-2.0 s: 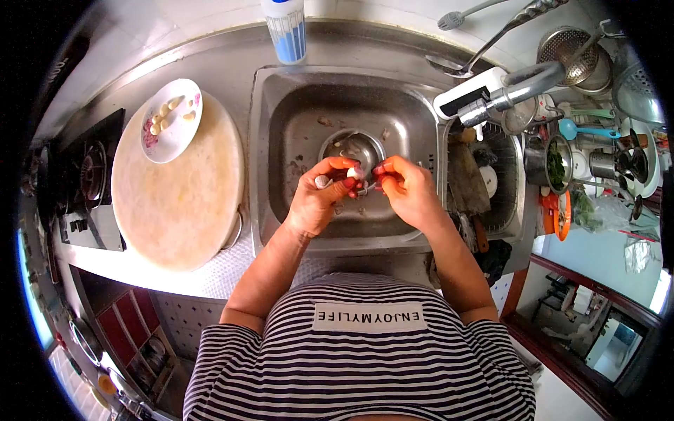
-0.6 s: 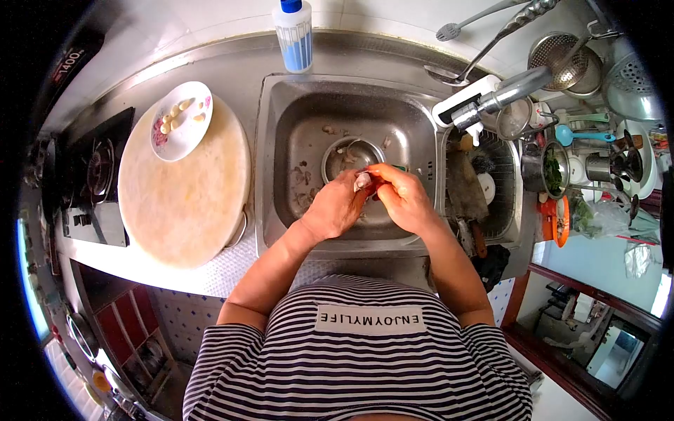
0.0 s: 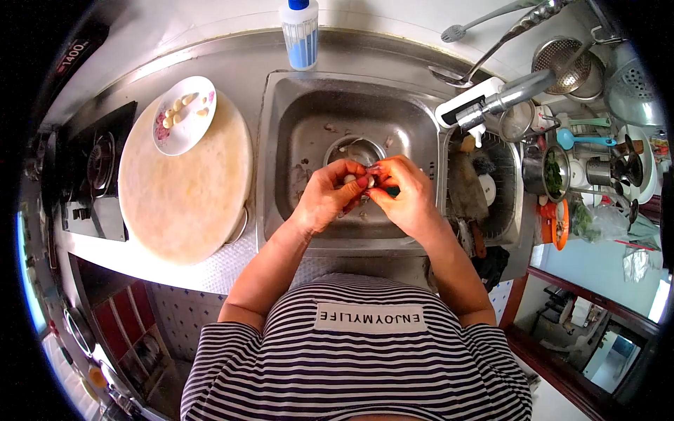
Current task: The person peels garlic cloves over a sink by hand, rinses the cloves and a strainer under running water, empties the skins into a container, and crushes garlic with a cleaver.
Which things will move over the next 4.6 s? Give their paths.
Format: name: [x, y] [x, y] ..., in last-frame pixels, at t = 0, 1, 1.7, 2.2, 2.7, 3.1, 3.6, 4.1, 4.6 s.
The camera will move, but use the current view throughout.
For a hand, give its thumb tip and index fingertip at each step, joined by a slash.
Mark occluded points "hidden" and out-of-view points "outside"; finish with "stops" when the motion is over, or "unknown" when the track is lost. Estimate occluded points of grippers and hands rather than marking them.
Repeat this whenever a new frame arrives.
handful of garlic cloves: [360, 181] [364, 179] [366, 187] [355, 173] [364, 182] [366, 179] [368, 180] [360, 179] [349, 173]
left hand: [365, 181]/[367, 174] [369, 187]/[368, 174] [365, 196]/[366, 180] [359, 182]/[362, 171] [354, 192]/[366, 172] [357, 190]/[368, 171] [361, 186]/[369, 176] [372, 184]/[369, 179] [356, 171]/[358, 169]
right hand: [373, 187]/[377, 169] [375, 185]/[381, 180] [375, 189]/[382, 187] [383, 180]/[387, 173] [375, 183]/[380, 178] [373, 184]/[383, 177] [382, 179]/[390, 174] [378, 182]/[381, 175] [378, 177]/[380, 170]

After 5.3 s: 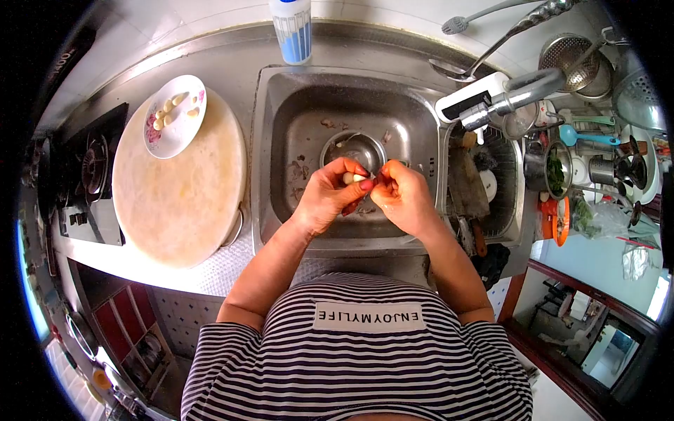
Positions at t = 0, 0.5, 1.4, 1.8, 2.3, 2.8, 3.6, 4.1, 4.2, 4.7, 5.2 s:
handful of garlic cloves: [355, 178] [337, 172] [350, 178] [357, 187] [355, 182] [354, 180] [354, 180] [354, 183] [352, 179] [358, 188] [366, 184]
left hand: [363, 178]/[366, 178] [323, 152]/[341, 149] [355, 189]/[356, 166] [363, 200]/[364, 181] [361, 191]/[359, 171] [358, 190]/[358, 169] [361, 191]/[356, 171] [360, 196]/[361, 173] [359, 194]/[360, 171] [361, 199]/[363, 180] [363, 188]/[370, 176]
right hand: [375, 183]/[381, 181] [383, 176]/[391, 164] [373, 185]/[378, 174] [370, 187]/[374, 185] [372, 184]/[375, 182] [381, 184]/[387, 183] [371, 188]/[383, 182] [392, 180]/[400, 179] [389, 181]/[395, 182] [373, 198]/[376, 194] [384, 182]/[393, 179]

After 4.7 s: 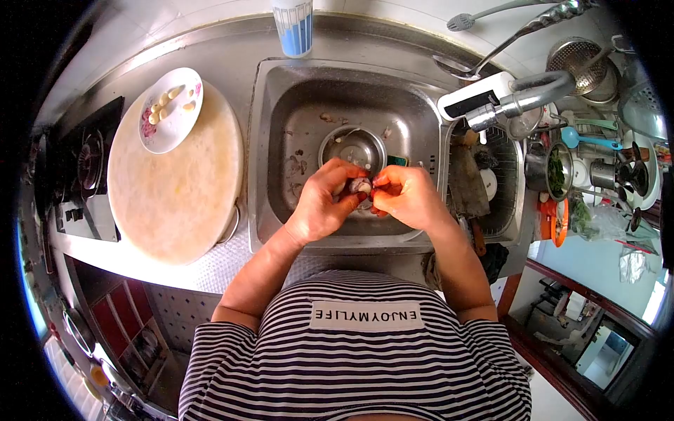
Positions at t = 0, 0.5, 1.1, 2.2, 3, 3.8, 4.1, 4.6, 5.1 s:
left hand: [360, 197]/[363, 178] [363, 186]/[371, 174] [370, 182]/[370, 165] [357, 196]/[367, 175] [363, 198]/[372, 177] [365, 201]/[370, 182] [362, 198]/[367, 176] [362, 192]/[363, 170] [356, 191]/[362, 170]
right hand: [373, 196]/[376, 192] [384, 180]/[394, 178] [386, 174]/[398, 169] [369, 183]/[371, 183] [375, 184]/[371, 180] [376, 189]/[372, 186] [374, 188]/[372, 190] [387, 178]/[392, 182] [370, 182]/[372, 174]

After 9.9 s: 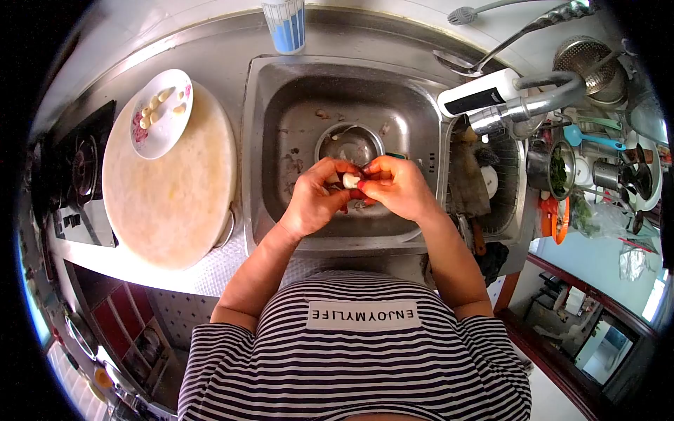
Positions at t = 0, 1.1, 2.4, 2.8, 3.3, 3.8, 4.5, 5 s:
handful of garlic cloves: [350, 181] [351, 178] [401, 146] [390, 140] [373, 131] [354, 121] [290, 185] hidden
left hand: [353, 193]/[357, 175] [358, 187]/[360, 166] [404, 116]/[425, 132] [401, 131]/[403, 124] [428, 161]/[434, 152] [370, 99]/[371, 112] [298, 159]/[305, 168] [416, 157]/[414, 147]
right hand: [361, 185]/[362, 180] [390, 165]/[395, 161] [456, 138]/[458, 141] [398, 115]/[385, 121] [402, 155]/[405, 142] [381, 118]/[373, 113] [348, 153]/[350, 148] [380, 164]/[376, 153]

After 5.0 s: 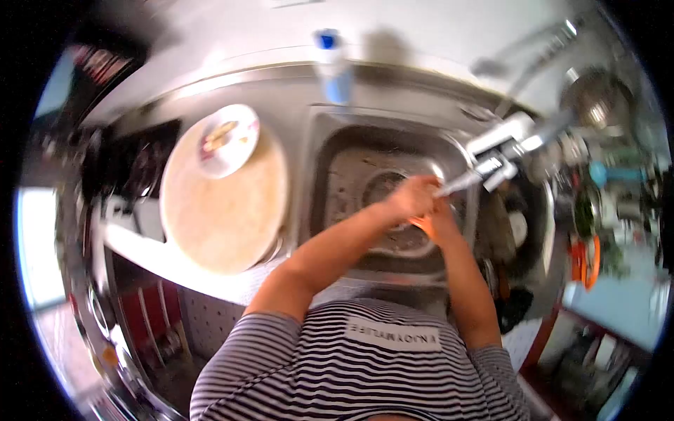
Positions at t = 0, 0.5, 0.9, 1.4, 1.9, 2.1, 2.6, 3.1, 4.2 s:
handful of garlic cloves: hidden hidden hidden [229, 133] [233, 147] stops
small steel bowl: [386, 196] [386, 196] [386, 196] [386, 196] [386, 196] [389, 200] [382, 194] [406, 193] [423, 194]
green and yellow sponge: [427, 216] [427, 216] [427, 216] [427, 216] [427, 216] [427, 216] [419, 210] [429, 195] [446, 188]
left hand: [442, 200]/[442, 192] [393, 217]/[398, 205] [379, 212]/[374, 202] [241, 137]/[236, 137] [355, 207]/[349, 202] [364, 211]/[362, 210] [358, 198]/[353, 192] [378, 192]/[386, 185] [403, 193]/[393, 201]
right hand: [412, 207]/[411, 197] [439, 210]/[434, 208] [419, 222]/[415, 223] [394, 180]/[391, 188] [492, 177]/[492, 181] [499, 172]/[494, 181] [422, 218]/[427, 198] [428, 206]/[442, 191] [446, 181]/[453, 177]

